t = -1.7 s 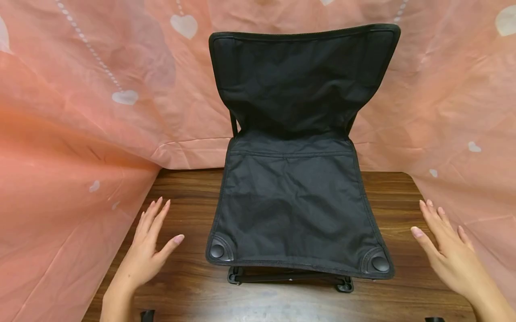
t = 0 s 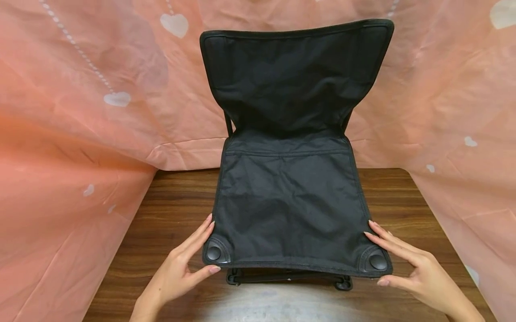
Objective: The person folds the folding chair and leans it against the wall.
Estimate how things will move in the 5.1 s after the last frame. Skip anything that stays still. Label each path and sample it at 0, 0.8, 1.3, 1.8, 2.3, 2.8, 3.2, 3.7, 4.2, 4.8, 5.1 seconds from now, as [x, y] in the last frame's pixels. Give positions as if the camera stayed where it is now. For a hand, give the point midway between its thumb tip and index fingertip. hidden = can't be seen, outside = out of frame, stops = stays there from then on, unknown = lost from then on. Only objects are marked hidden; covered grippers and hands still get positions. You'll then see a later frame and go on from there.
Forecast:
left hand: [220, 246] [222, 251] [226, 254] [225, 256] [225, 256] [225, 257] [226, 263] [226, 262] [226, 261] [225, 259] [225, 257]
right hand: [378, 259] [379, 261] [378, 264] [379, 267] [380, 266] [380, 269] stops

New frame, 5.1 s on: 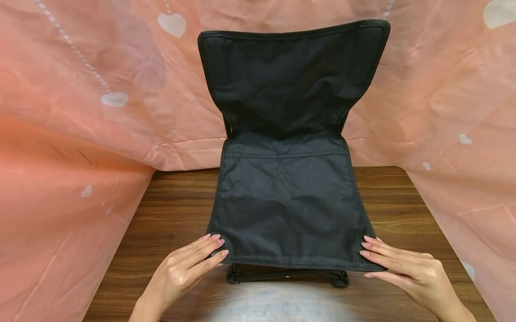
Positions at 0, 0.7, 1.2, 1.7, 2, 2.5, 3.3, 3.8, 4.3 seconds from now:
left hand: [225, 256] [225, 255] [227, 255] [228, 253] [229, 253] [230, 252] [232, 250] stops

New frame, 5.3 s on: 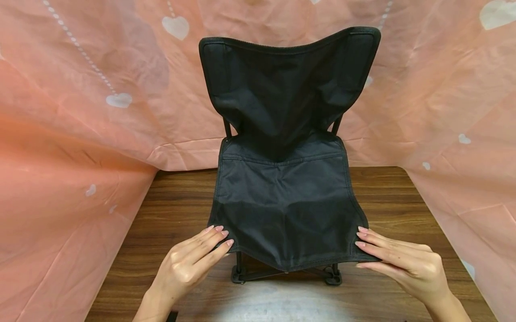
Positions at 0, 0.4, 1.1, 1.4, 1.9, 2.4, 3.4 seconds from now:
right hand: [366, 259] [367, 258] [364, 257] [363, 254] [363, 255] [362, 253] [358, 249]

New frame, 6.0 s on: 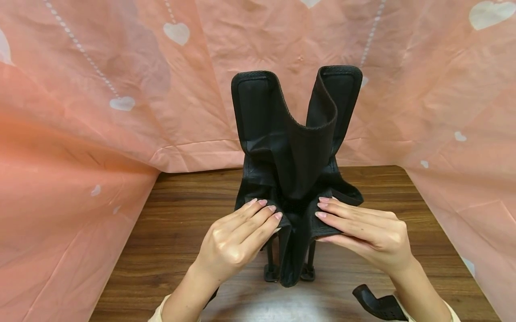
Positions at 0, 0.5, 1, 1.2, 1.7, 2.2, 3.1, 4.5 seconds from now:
left hand: [282, 217] [285, 213] [286, 211] [288, 212] [283, 218] [282, 223] [280, 223] [257, 217]
right hand: [326, 230] [318, 227] [313, 225] [314, 225] [315, 225] [319, 227] [321, 228] [332, 222]

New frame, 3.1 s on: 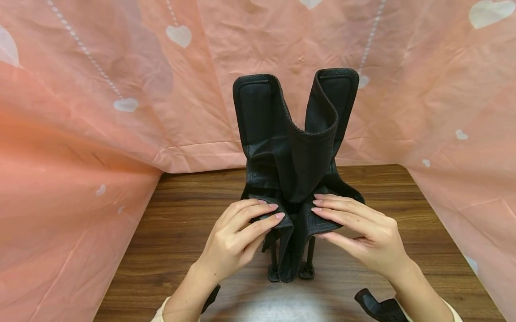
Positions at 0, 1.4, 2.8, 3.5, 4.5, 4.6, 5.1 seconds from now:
left hand: [282, 220] [259, 215] [233, 219] [257, 238] [272, 257] stops
right hand: [323, 225] [333, 219] [323, 230] [310, 248] [306, 264] stops

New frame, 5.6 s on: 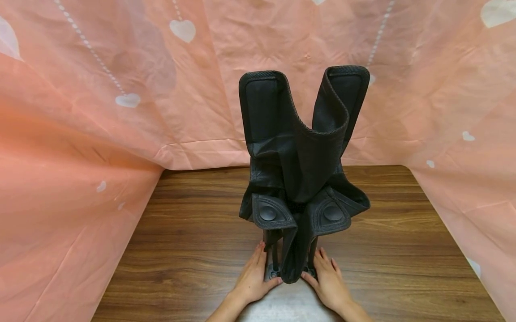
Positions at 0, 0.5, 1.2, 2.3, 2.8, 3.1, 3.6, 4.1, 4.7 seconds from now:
black folding chair: [299, 178] [299, 176] [294, 162] [287, 143] [286, 138] [285, 133] [286, 131] [286, 129] [286, 125]
left hand: [279, 262] [277, 260] [275, 247] [272, 226] [270, 221] [269, 219] [270, 220] [270, 218] [270, 212]
right hand: [310, 261] [308, 257] [307, 249] [304, 231] [302, 226] [301, 222] [301, 221] [301, 220] [299, 213]

